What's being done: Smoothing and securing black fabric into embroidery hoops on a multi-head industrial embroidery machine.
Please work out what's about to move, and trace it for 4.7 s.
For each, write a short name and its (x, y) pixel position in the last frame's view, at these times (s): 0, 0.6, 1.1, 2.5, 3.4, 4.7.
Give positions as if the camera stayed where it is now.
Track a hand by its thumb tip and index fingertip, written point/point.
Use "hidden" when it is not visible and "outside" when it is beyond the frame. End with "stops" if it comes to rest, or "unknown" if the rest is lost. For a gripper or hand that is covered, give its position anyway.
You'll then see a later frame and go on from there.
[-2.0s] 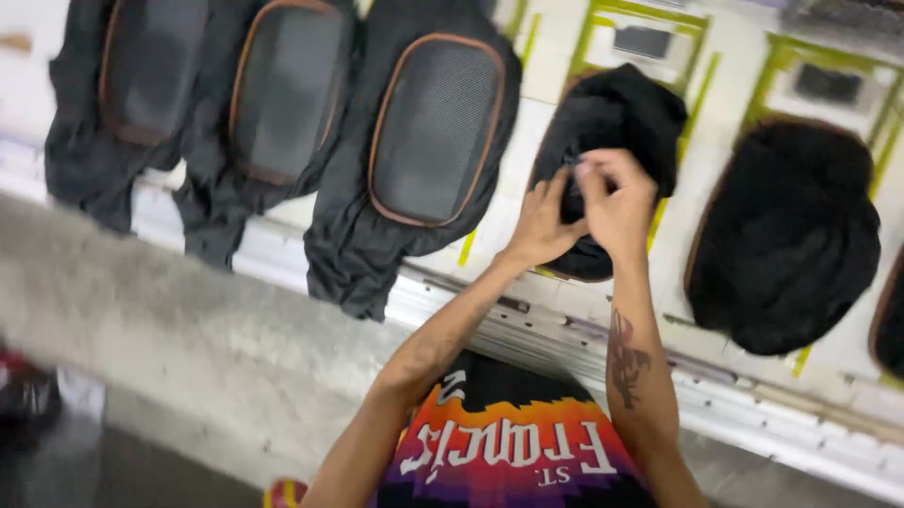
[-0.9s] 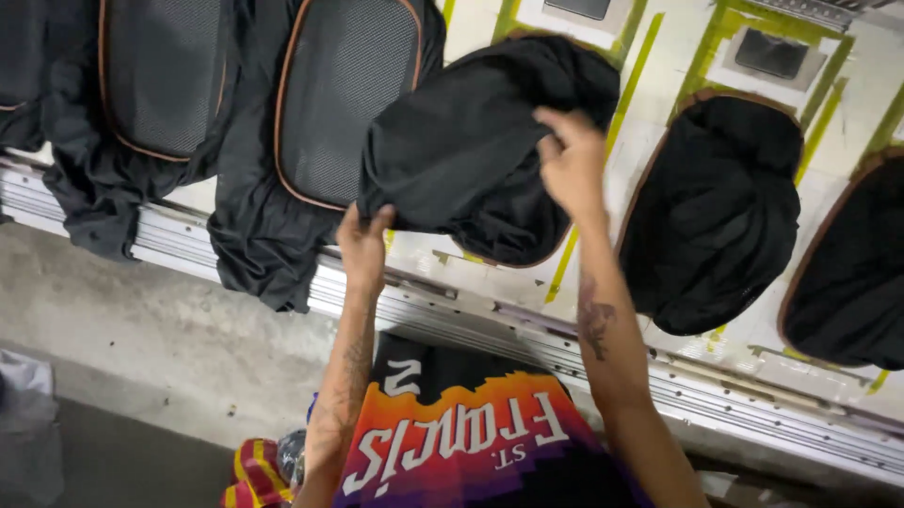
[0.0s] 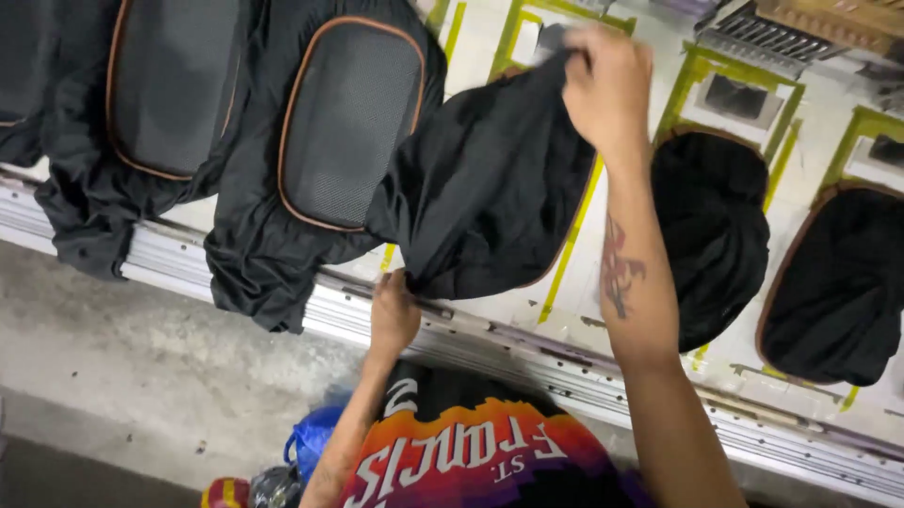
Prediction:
black fabric garment with mesh panel: (487, 183) (490, 150) (459, 179) (470, 202) (492, 196) (500, 171)
left hand: (409, 294)/(406, 265) (491, 215)/(493, 209) (342, 245)/(368, 234) (392, 279)/(382, 269) (515, 174)/(481, 105) (490, 38)/outside
right hand: (572, 55)/(562, 51) (531, 194)/(533, 190) (443, 223)/(443, 215) (536, 217)/(551, 203) outside (520, 85)/(528, 54)

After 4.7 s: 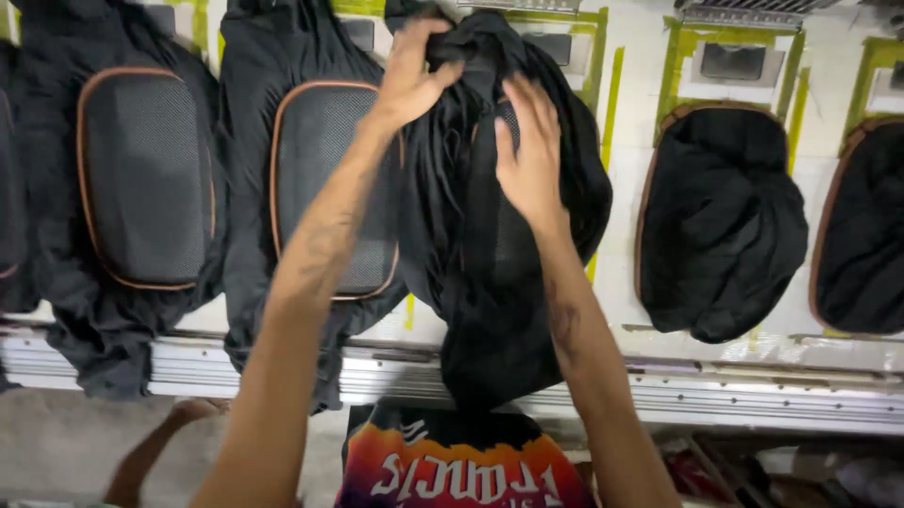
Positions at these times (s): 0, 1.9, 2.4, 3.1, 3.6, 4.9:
black fabric garment with mesh panel: (501, 205) (506, 157) (516, 173) (506, 201) (496, 222) (490, 203)
right hand: (503, 118)/(504, 84) (443, 63)/(456, 22) (459, 298)/(477, 253) (443, 311)/(441, 272) (477, 173)/(419, 157) (470, 131)/(435, 137)

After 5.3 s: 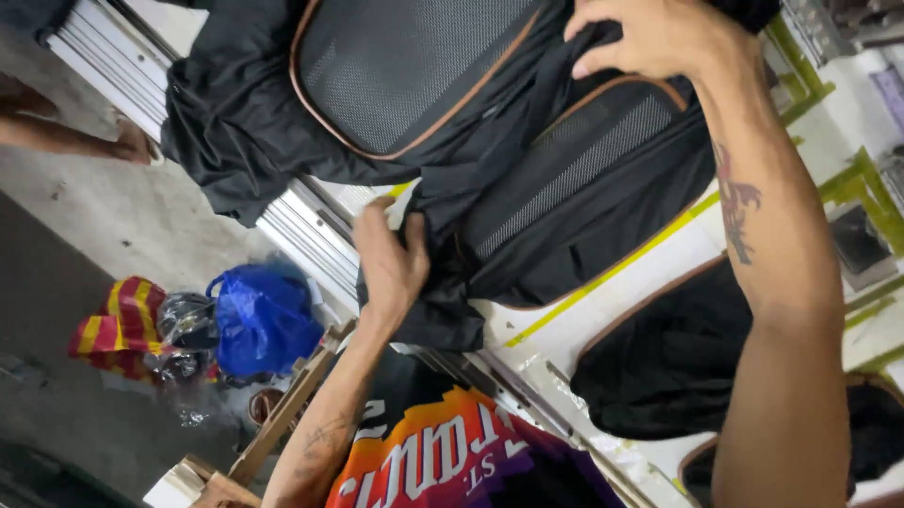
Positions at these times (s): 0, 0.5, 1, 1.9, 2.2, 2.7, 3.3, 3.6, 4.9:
black fabric garment with mesh panel: (565, 176) (571, 179) (574, 213) (568, 197) (595, 192) (605, 217) (600, 190) stops
left hand: (421, 219)/(400, 204) (431, 193)/(426, 171) (496, 228)/(507, 173) (662, 128)/(697, 167) (734, 149)/(732, 163) (697, 186)/(707, 193) (638, 237)/(666, 241) (673, 251)/(683, 255) (646, 163)/(723, 136)
right hand: (577, 68)/(568, 32) (569, 19)/outside (573, 112)/(614, 63) (438, 365)/(437, 379) (520, 302)/(530, 306) (545, 332)/(550, 326) (631, 281)/(643, 271) (645, 238)/(682, 267) (679, 174)/(729, 167)

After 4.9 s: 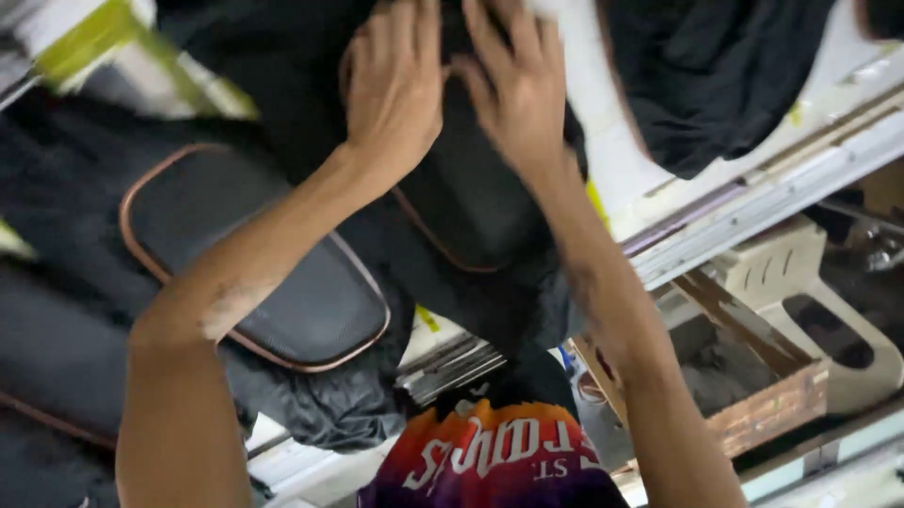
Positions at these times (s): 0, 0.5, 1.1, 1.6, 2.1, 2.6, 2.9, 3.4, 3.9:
black fabric garment with mesh panel: (459, 155) (455, 132) (444, 121) (482, 161) (481, 147) (499, 169) (472, 137) (470, 141) (480, 156)
right hand: (462, 52)/outside outside outside (578, 176)/(577, 181) (600, 193)/(593, 199) (623, 268)/(592, 260) (388, 209)/(357, 239) (334, 222)/(335, 203) unknown

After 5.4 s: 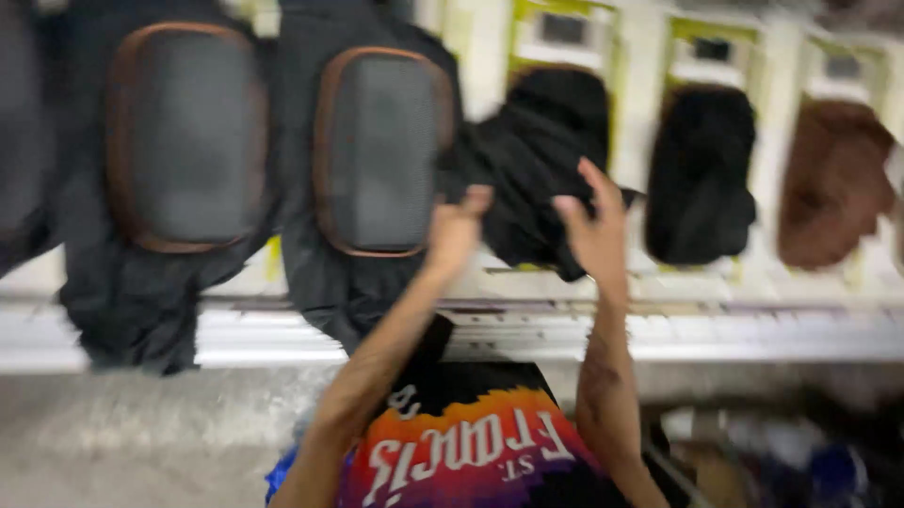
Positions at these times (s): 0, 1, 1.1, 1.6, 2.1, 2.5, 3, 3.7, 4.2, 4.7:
black fabric garment with mesh panel: (544, 169) (534, 182) (529, 178) (520, 179) (537, 191) (544, 177) (541, 205) (537, 176) (523, 171) (517, 173)
left hand: (490, 214)/(483, 217) (489, 213)/(483, 196) (495, 248)/(491, 230) (454, 257)/(474, 243) (512, 321)/(507, 317) (533, 188)/(518, 182) (519, 269)/(500, 260) (465, 256)/(458, 235) (491, 241)/(479, 242) (490, 265)/(477, 258)
right hand: (552, 205)/(570, 166) (584, 145)/(583, 136) (599, 110)/(595, 102) (544, 190)/(545, 167) (629, 161)/(629, 148) (560, 253)/(574, 213) (581, 214)/(611, 159) (657, 33)/(654, 57) (581, 149)/(606, 98) (552, 31)/(541, 13)

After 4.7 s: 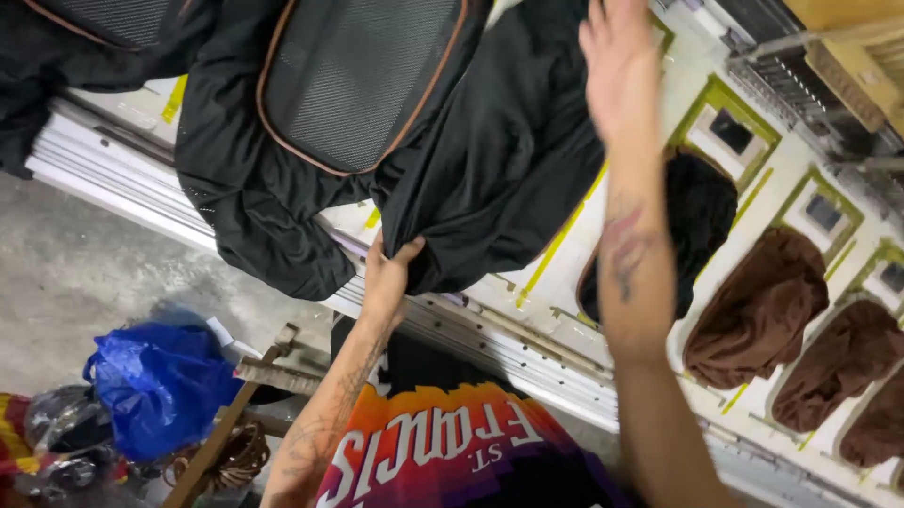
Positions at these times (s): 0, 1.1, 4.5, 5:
black fabric garment with mesh panel: (501, 155) (496, 177) (521, 162) (523, 148)
left hand: (423, 234)/(415, 220) (393, 222)/(428, 212) (422, 251)/(416, 253) (474, 210)/(461, 166)
right hand: (615, 12)/outside (475, 257)/(485, 218) (528, 80)/(526, 56) (555, 50)/(517, 2)

